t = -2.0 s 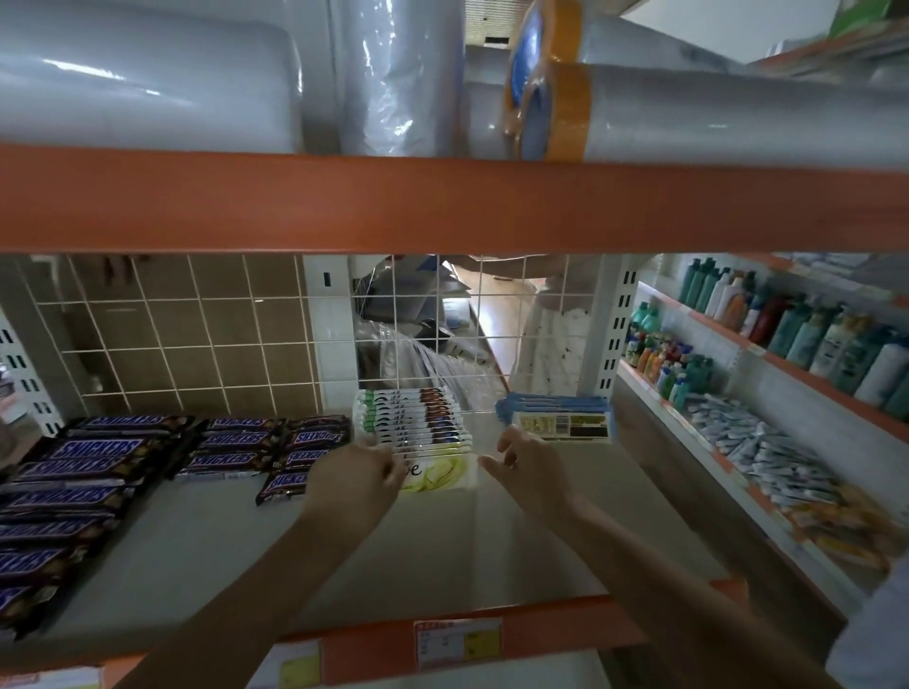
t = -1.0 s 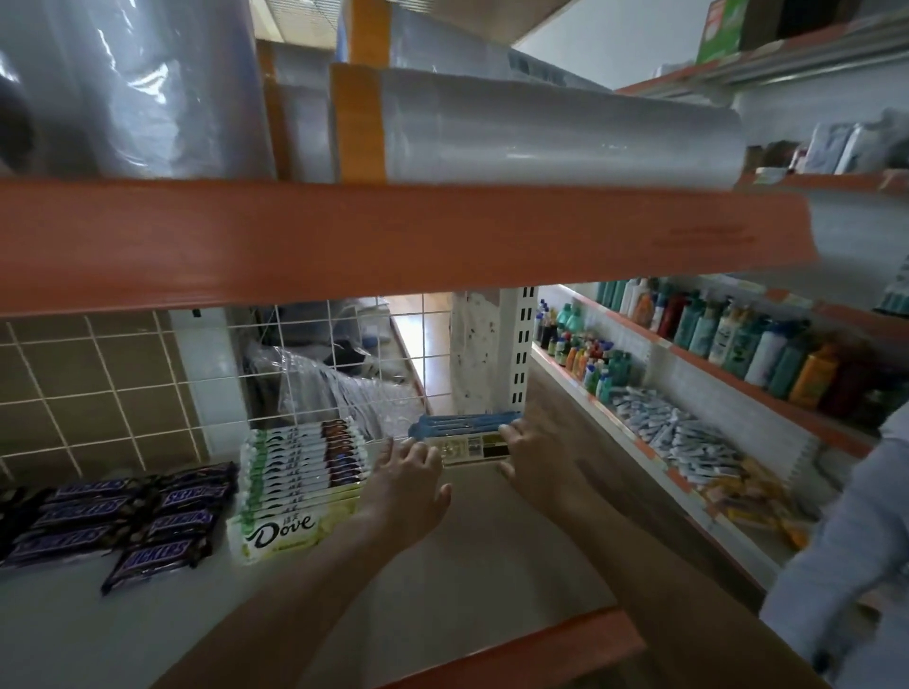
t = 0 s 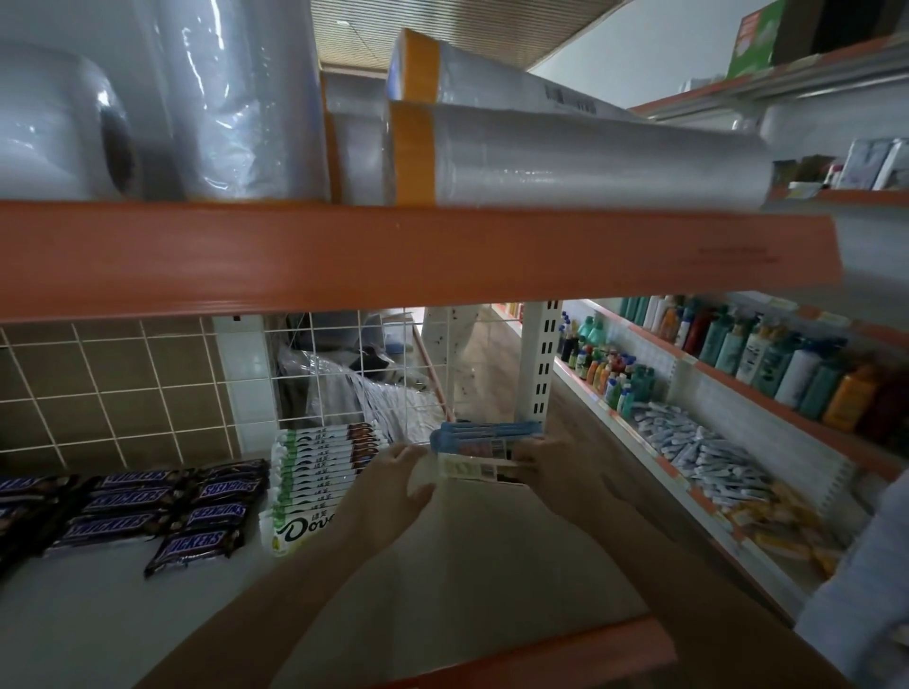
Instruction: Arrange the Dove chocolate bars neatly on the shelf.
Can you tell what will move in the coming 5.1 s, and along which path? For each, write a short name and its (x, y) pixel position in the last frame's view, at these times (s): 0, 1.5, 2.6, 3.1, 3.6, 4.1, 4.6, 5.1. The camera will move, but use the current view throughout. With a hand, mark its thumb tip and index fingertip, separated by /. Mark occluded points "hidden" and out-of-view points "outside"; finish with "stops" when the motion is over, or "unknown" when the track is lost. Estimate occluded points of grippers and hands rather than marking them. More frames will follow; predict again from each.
yellow Dove chocolate bar: (483, 469) (303, 556) (299, 606) (305, 565) (298, 551) (331, 548) stops
left hand: (436, 473)/(432, 436) (285, 542)/(293, 538) (277, 591)/(258, 623) (274, 541)/(266, 565) (279, 532)/(276, 536) (357, 519)/(349, 502) (496, 499)/(475, 461) (477, 478)/(459, 453)
right hand: (506, 461)/(510, 462) (415, 526)/(401, 507) (388, 538)/(397, 550) (381, 528)/(388, 512) (380, 523)/(393, 504) (447, 508)/(453, 465) (526, 498)/(540, 458) (515, 477)/(520, 450)

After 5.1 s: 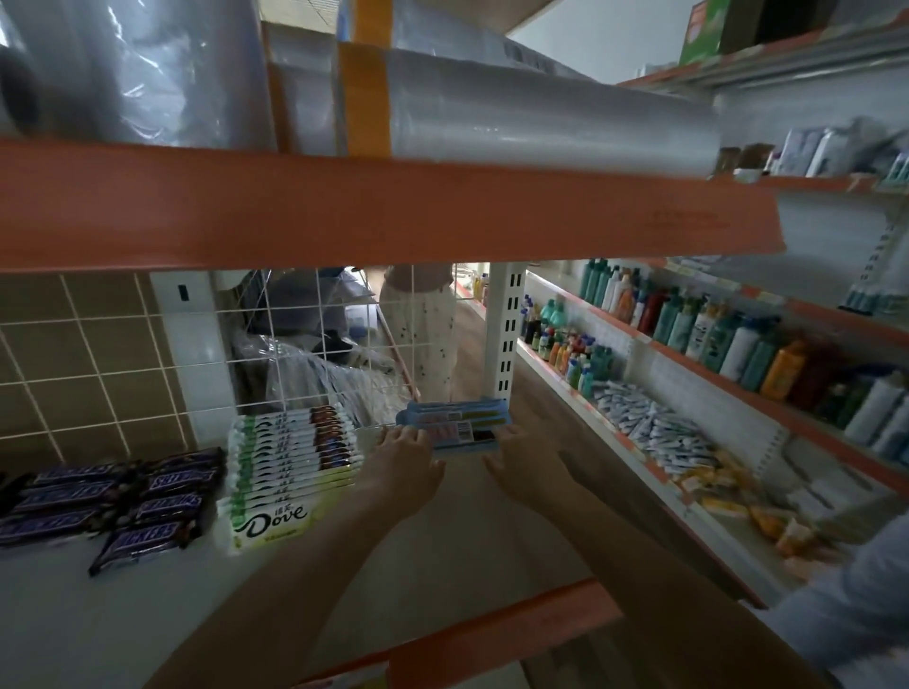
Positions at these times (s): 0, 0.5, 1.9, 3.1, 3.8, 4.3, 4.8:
light blue Dove chocolate bar: (457, 430) (448, 430) (408, 464) (303, 504) (297, 527) (316, 534) (306, 554)
left hand: (444, 455)/(426, 432) (434, 439)/(418, 418) (356, 468)/(358, 465) (202, 494)/(251, 523) (230, 544)/(238, 551) (246, 584)/(243, 572) (239, 589)/(213, 617)
right hand: (482, 453)/(486, 426) (478, 436)/(479, 414) (430, 464)/(437, 475) (366, 491)/(368, 475) (392, 449)/(382, 453) (370, 485)/(374, 497) (357, 528)/(369, 526)

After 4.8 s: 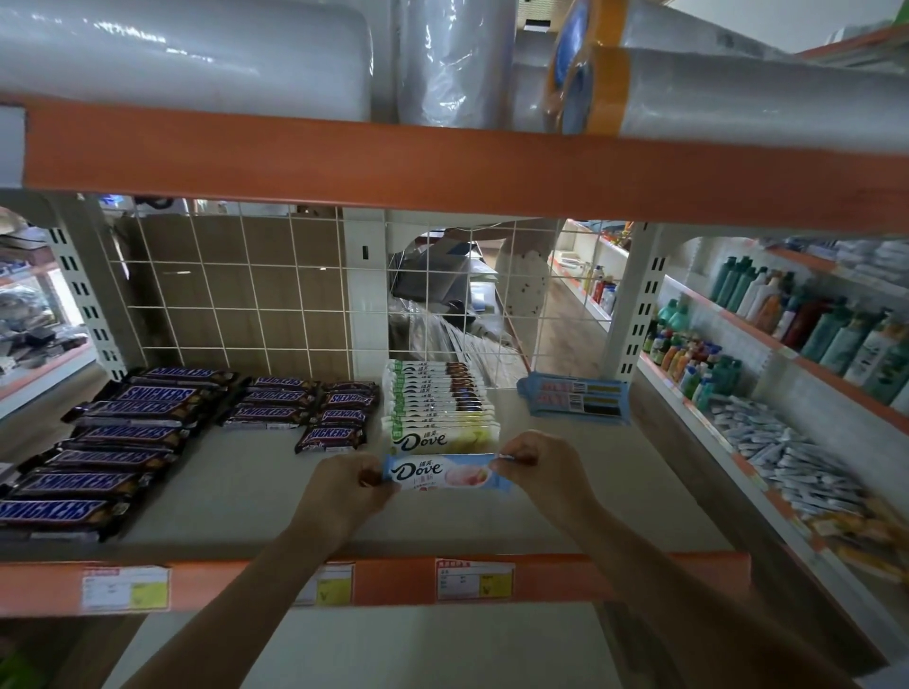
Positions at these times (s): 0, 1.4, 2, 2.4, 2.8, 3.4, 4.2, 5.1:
light blue Dove chocolate bar: (447, 472) (414, 451) stops
light blue Dove chocolate bar: (575, 399) (575, 399) (575, 399) (575, 399) (564, 393) (563, 393) (550, 389) (500, 432)
left hand: (398, 485)/(384, 497) (505, 429)/(484, 426) (574, 437)/(554, 413) (555, 418)/(534, 401) (550, 408)/(531, 398) (550, 403)/(534, 392) (515, 444)/(518, 382) (472, 448)/(457, 408)
right hand: (489, 461)/(499, 462) (551, 430)/(555, 406) (614, 432)/(624, 406) (595, 416)/(595, 391) (589, 412)/(591, 391) (589, 408)/(592, 387) (575, 419)/(583, 396) (531, 422)/(532, 422)

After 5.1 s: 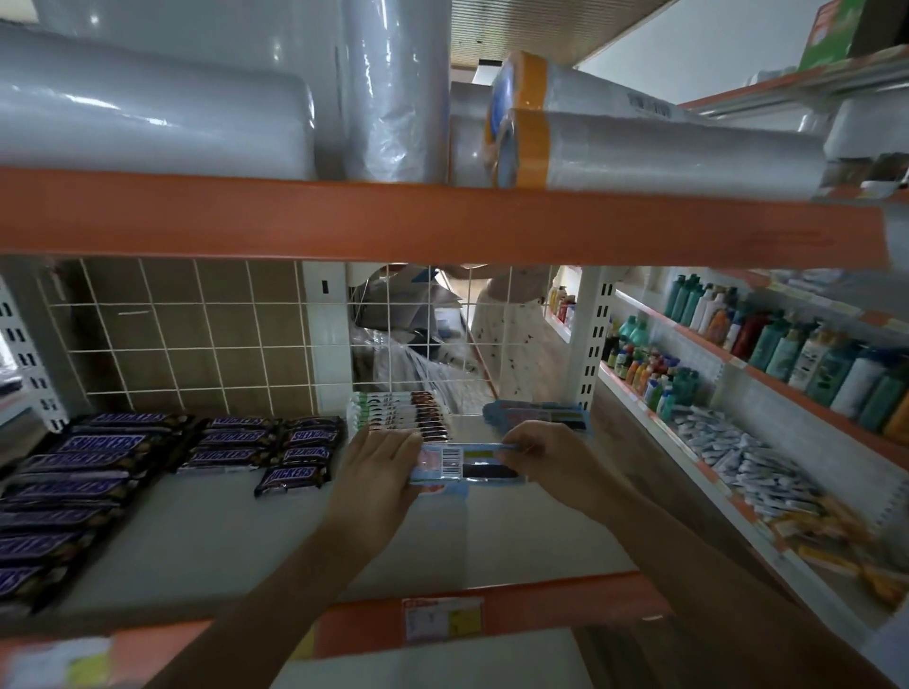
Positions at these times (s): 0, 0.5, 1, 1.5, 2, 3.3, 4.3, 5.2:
light blue Dove chocolate bar: (463, 463) (408, 474) (383, 474) (396, 495) (398, 510) (404, 483) (436, 489) (436, 489)
left hand: (436, 481)/(420, 440) (371, 458)/(374, 500) (346, 471)/(347, 487) (361, 493)/(365, 523) (362, 518)/(361, 528) (383, 468)/(346, 459) (531, 434)/(512, 417) (511, 420)/(494, 398)
right hand: (493, 450)/(495, 449) (463, 468)/(463, 463) (479, 441)/(475, 425) (456, 454)/(463, 475) (455, 493)/(458, 488) (454, 468)/(478, 467) (564, 436)/(570, 414) (565, 420)/(563, 404)

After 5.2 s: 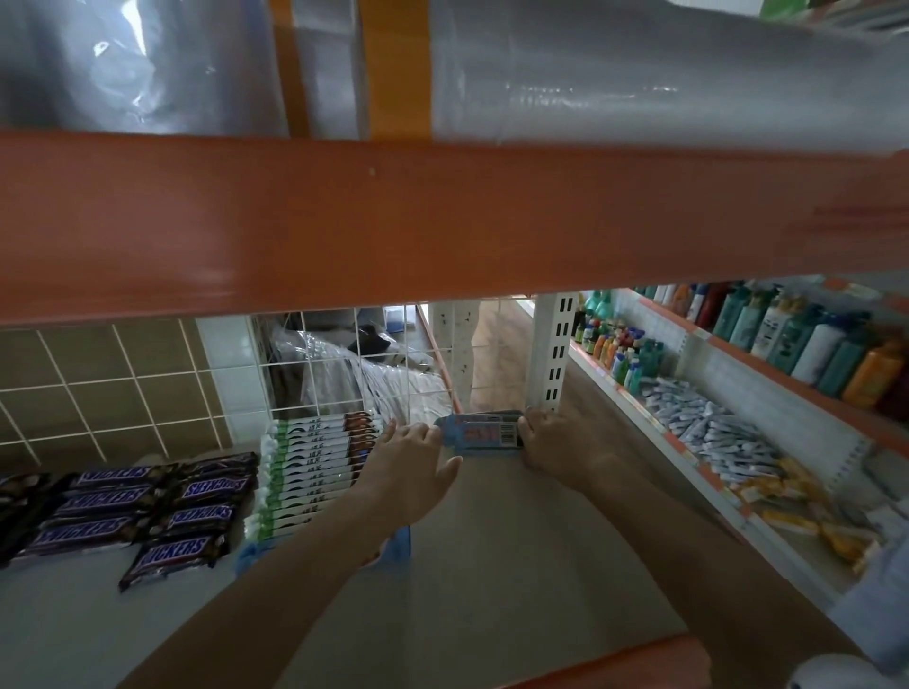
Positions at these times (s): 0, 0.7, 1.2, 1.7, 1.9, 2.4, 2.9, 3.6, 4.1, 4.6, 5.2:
light blue Dove chocolate bar: (483, 432) (464, 452) (435, 485) (410, 505) (398, 503) (319, 567) (323, 580) (314, 595) (335, 597) (338, 561) (360, 563)
left hand: (461, 449)/(442, 418) (428, 528)/(425, 454) (363, 551)/(356, 486) (352, 548)/(324, 478) (299, 545)/(299, 545) (261, 564)/(261, 579) (245, 578)/(255, 635) (235, 622)/(252, 655) (264, 613)/(255, 631) (271, 577)/(254, 599) (310, 520)/(294, 511)
right hand: (528, 435)/(526, 414) (500, 472)/(507, 447) (491, 464)/(485, 458) (470, 479)/(468, 482) (455, 478)/(462, 473) (402, 587)/(398, 556) (396, 535)/(396, 563) (385, 585)/(383, 570) (390, 583)/(401, 575) (385, 548)/(398, 533) (455, 496)/(457, 472)

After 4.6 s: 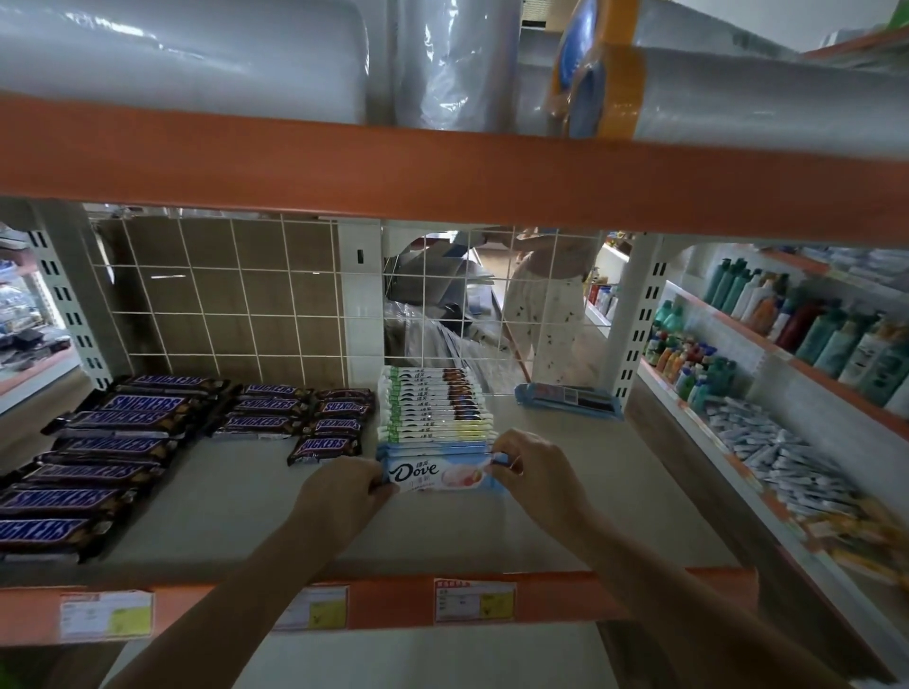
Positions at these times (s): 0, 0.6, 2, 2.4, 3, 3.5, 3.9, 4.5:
light blue Dove chocolate bar: (567, 398) (567, 398) (567, 382) (569, 374) (557, 392) (529, 436) (497, 449) (449, 481)
left hand: (398, 471)/(383, 486) (435, 429)/(418, 425) (538, 397)/(523, 370) (531, 397)/(520, 362) (496, 449)/(497, 402) (454, 465)/(456, 418) (427, 474)/(423, 415) (398, 459)/(402, 478)
right hand: (483, 467)/(494, 457) (544, 434)/(545, 418) (580, 408)/(581, 391) (572, 401)/(574, 376) (562, 433)/(568, 393) (556, 420)/(554, 423) (532, 418)/(533, 424) (503, 448)/(496, 445)

